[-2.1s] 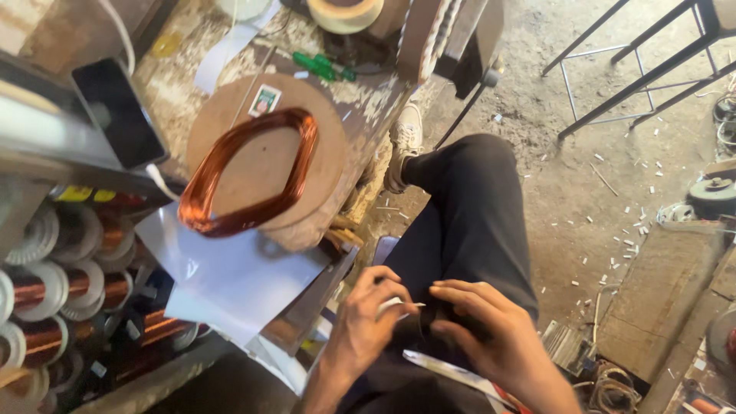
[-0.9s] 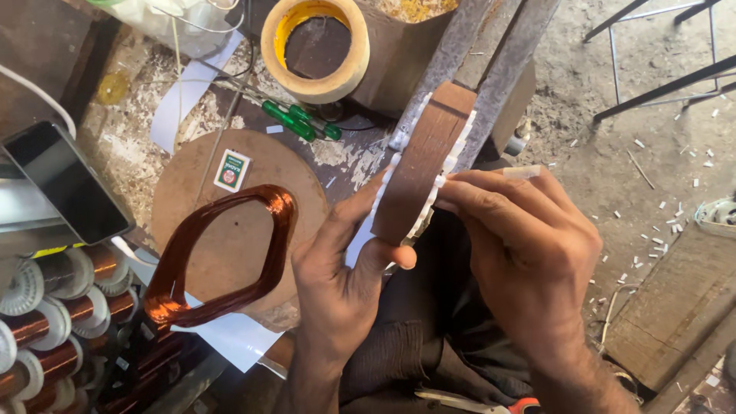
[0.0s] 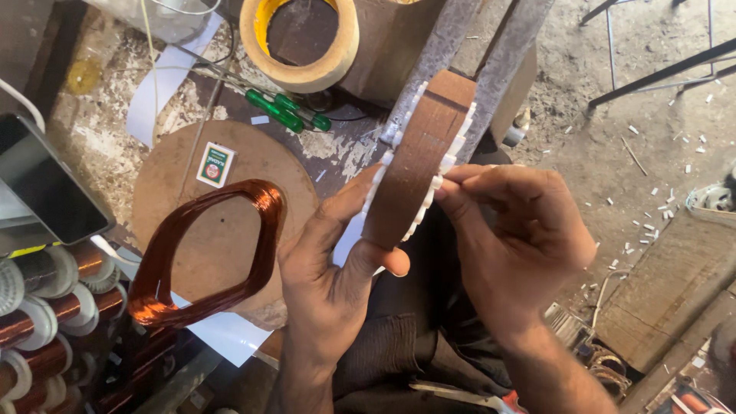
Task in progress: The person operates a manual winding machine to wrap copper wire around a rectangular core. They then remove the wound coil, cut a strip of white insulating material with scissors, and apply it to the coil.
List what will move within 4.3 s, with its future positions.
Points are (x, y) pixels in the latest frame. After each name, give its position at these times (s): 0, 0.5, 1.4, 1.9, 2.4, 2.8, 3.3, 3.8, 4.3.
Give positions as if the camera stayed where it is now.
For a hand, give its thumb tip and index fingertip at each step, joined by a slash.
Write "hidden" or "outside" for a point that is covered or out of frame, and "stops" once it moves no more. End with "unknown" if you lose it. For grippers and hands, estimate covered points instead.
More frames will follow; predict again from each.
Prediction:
copper wire coil: (208, 254) (208, 254) (208, 254) (219, 279) (175, 306) (121, 339) stops
red-handled scissors: (485, 401) (485, 401) (485, 401) (485, 401) (485, 401) (563, 377) (589, 346) (419, 310) (389, 298)
white insulating strip: (348, 239) (341, 246) (348, 368) outside (249, 411) (258, 367) stops
left hand: (386, 246)/(372, 178) (386, 246)/(369, 190) (390, 396)/(391, 359) (236, 411)/outside (260, 356)/(258, 333) (267, 340)/(266, 319) (270, 334)/(267, 314) (275, 335)/(271, 315) (277, 330)/(271, 313)
right hand: (448, 184)/(491, 163) (459, 261)/(502, 206) (368, 342)/(357, 325) (228, 220)/(185, 204) unknown

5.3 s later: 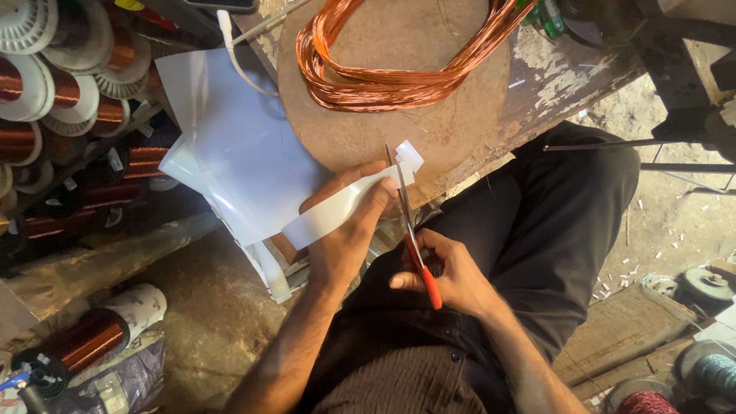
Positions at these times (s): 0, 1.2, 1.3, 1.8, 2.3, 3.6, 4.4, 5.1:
white insulating strip: (345, 205) (343, 214) (345, 211) (338, 215) (329, 222) (334, 210) (358, 200) (367, 194)
left hand: (386, 185)/(380, 166) (381, 187)/(387, 168) (388, 188)/(387, 170) (390, 186)/(384, 168) (388, 185)/(384, 165) (392, 178)/(389, 161) (403, 182)/(399, 163) (396, 180)/(398, 162)

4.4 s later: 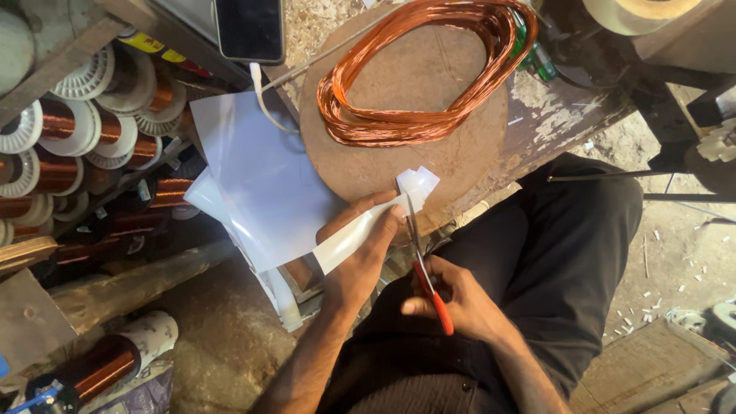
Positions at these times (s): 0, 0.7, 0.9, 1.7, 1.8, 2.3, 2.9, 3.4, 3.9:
red-handled scissors: (421, 262) (422, 262) (421, 262) (422, 264) (421, 263) (422, 259) (422, 262) (471, 259) (479, 293)
white insulating strip: (357, 232) (364, 226) (368, 223) (383, 212) (384, 213) (395, 208) (400, 206) hidden hidden
left hand: (397, 213)/(392, 195) (391, 211)/(392, 194) (396, 213)/(392, 196) (392, 214)/(391, 197) (394, 214)/(391, 197) (396, 217)/(390, 199) (395, 217)/(390, 197) (418, 200)/(408, 172) (453, 191)/(450, 171)
right hand: (407, 307)/(419, 285) (407, 307)/(420, 288) (407, 308)/(422, 289) (409, 311)/(422, 288) (409, 309)/(423, 289) (409, 307)/(428, 292) (409, 307)/(428, 293) (424, 298)/(437, 294) (457, 317)/(461, 308)

